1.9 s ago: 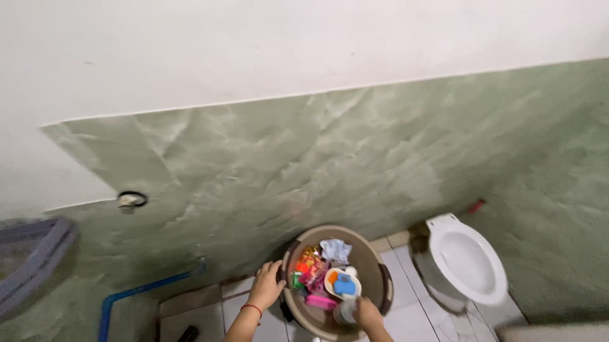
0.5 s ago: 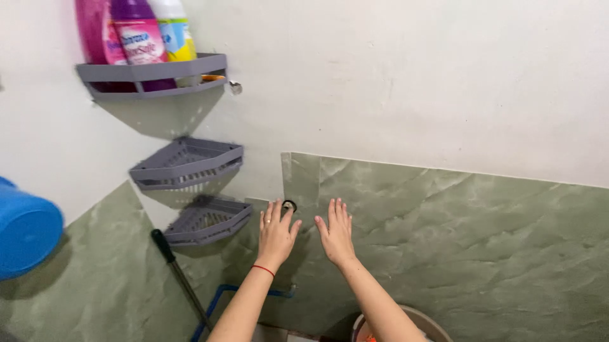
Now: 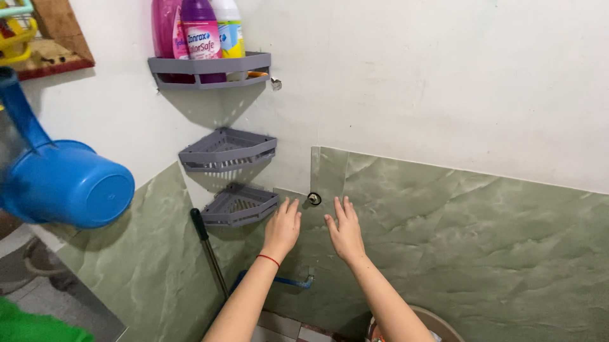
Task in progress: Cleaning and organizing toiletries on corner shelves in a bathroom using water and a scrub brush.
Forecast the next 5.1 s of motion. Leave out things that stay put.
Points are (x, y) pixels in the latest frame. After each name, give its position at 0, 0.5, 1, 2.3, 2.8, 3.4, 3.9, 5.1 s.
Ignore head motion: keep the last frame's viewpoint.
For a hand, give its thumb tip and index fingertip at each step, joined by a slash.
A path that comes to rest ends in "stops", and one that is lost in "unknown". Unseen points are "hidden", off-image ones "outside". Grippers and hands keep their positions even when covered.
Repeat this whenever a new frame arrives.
left hand: (300, 215)/(296, 204) (334, 272)/(320, 252) outside/(348, 326) outside outside outside unknown
right hand: (328, 217)/(338, 199) (364, 274)/(380, 248) (421, 334)/(433, 306) outside outside outside outside outside

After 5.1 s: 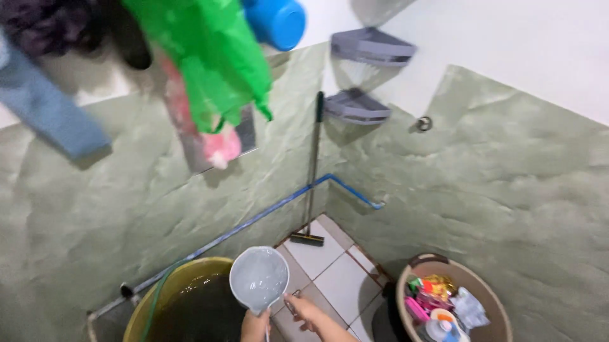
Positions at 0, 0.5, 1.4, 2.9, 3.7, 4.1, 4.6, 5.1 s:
gray plastic water dipper: (260, 282) (328, 245) (457, 302) outside outside (497, 292) (430, 231) (417, 208)
black scrub brush with metal handle: hidden hidden hidden hidden (463, 256) (470, 197) (427, 194) (398, 193)
left hand: (269, 307)/(268, 308) (333, 277)/(329, 280) (412, 299)/(405, 303) (457, 335)/(454, 335) (471, 264)/(467, 257) (461, 214)/(469, 216) (421, 195)/(437, 190) (403, 195)/(402, 195)
right hand: (286, 294)/(294, 293) (330, 266)/(327, 270) (476, 331)/(475, 320) outside outside (507, 316)/(506, 311) (438, 248)/(437, 243) (422, 223)/(423, 220)

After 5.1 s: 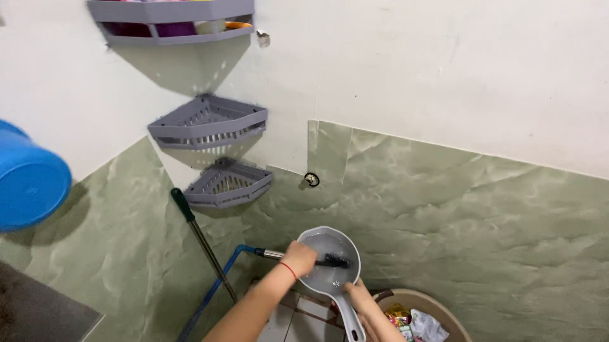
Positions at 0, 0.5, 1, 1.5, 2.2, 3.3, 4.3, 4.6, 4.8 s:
gray plastic water dipper: (330, 267) (302, 242) (289, 239) (290, 240) (284, 201) (306, 194) (266, 106) (279, 112) (305, 139)
black scrub brush with metal handle: (303, 258) (288, 239) (260, 237) (264, 205) (219, 201) (264, 196) (180, 103) (185, 119) (211, 117)
left hand: (309, 259)/(308, 257) (295, 245)/(289, 247) (281, 227)/(281, 234) (282, 204)/(272, 209) (223, 206)/(222, 196) (274, 208)/(273, 197) (178, 109)/(177, 101) (207, 104)/(205, 103) (240, 112)/(244, 113)
right hand: (342, 288)/(342, 278) (313, 259)/(313, 249) (300, 254)/(304, 244) (301, 254)/(305, 248) (296, 215)/(302, 206) (330, 198)/(326, 195) (292, 70)/(297, 75) (320, 90)/(317, 93) (351, 126)/(344, 129)

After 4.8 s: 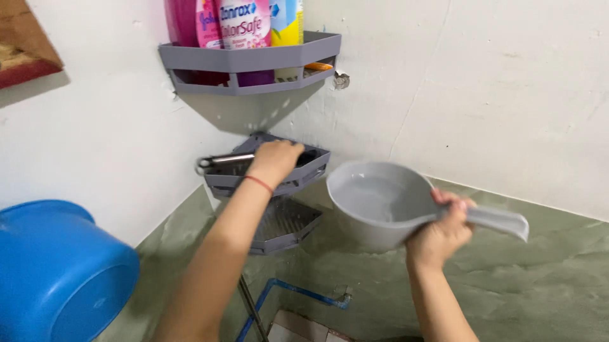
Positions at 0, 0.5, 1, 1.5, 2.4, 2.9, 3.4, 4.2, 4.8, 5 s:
gray plastic water dipper: (390, 206) (425, 233) (412, 231) (405, 243) (415, 252) (428, 241) (428, 241) (416, 240) (436, 242) (440, 247)
black scrub brush with metal handle: (255, 157) (254, 136) (261, 138) (251, 141) (277, 244) (306, 206) (301, 213) (267, 222) (279, 212) (316, 184)
left hand: (290, 152)/(294, 152) (286, 150)/(290, 151) (289, 153)/(291, 155) (292, 138)/(291, 138) (301, 221)/(298, 198) (317, 200)/(313, 177) (311, 200)/(308, 177) (304, 197)/(310, 175) (289, 200)/(283, 178) (318, 177)/(313, 162)
right hand: (462, 201)/(449, 201) (506, 241)/(496, 243) (494, 236)/(481, 238) (488, 254)/(474, 255) (495, 257)/(480, 260) (520, 252)/(503, 254) (518, 245)/(502, 249) (504, 240)/(489, 242) (533, 249)/(513, 254) (535, 251)/(515, 257)

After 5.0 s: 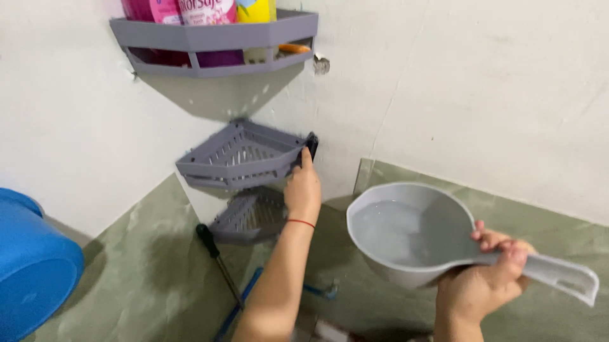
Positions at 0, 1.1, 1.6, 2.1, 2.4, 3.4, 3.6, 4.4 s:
gray plastic water dipper: (421, 237) (405, 231) (368, 206) (299, 136) (323, 149) (379, 200) stops
black scrub brush with metal handle: (303, 171) (188, 195) (198, 193) (181, 191) (188, 171) (213, 147) (214, 141) (220, 117)
left hand: (304, 164)/(301, 148) (191, 182)/(186, 171) (211, 193)/(205, 177) (210, 155)/(212, 150) (223, 146)/(224, 148) (244, 129)/(244, 132) (242, 141)/(240, 141) (260, 131)/(259, 133)
right hand: (515, 243)/(495, 249) (499, 239)/(479, 245) (459, 193)/(437, 201) (357, 67)/(354, 74) (410, 104)/(397, 114) (476, 185)/(454, 197) (478, 189)/(456, 199) (485, 191)/(462, 200)

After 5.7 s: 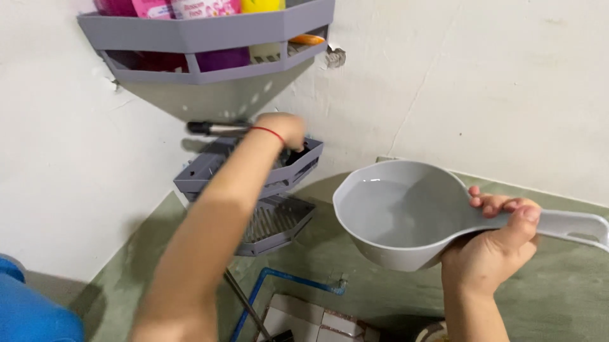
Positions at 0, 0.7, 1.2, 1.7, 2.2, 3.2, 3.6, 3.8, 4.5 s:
gray plastic water dipper: (411, 216) (401, 212) (404, 206) (409, 207) (402, 205) (404, 211) (406, 207) (402, 209) (407, 219)
black scrub brush with metal handle: (245, 131) (255, 143) (246, 145) (206, 125) (206, 122) (216, 145) (212, 156) (243, 155) (293, 154)
left hand: (296, 151)/(292, 144) (302, 154)/(297, 153) (300, 159)/(300, 151) (269, 164)/(258, 160) (256, 158)/(250, 148) (234, 158)/(231, 157) (260, 145)/(259, 143) (275, 141)/(277, 140) (300, 147)/(310, 131)
right hand: (533, 212)/(503, 219) (522, 200)/(491, 210) (526, 193)/(495, 203) (529, 192)/(499, 201) (518, 186)/(489, 197) (512, 198)/(485, 208) (518, 196)/(487, 204) (512, 195)/(483, 202) (514, 209)/(485, 219)

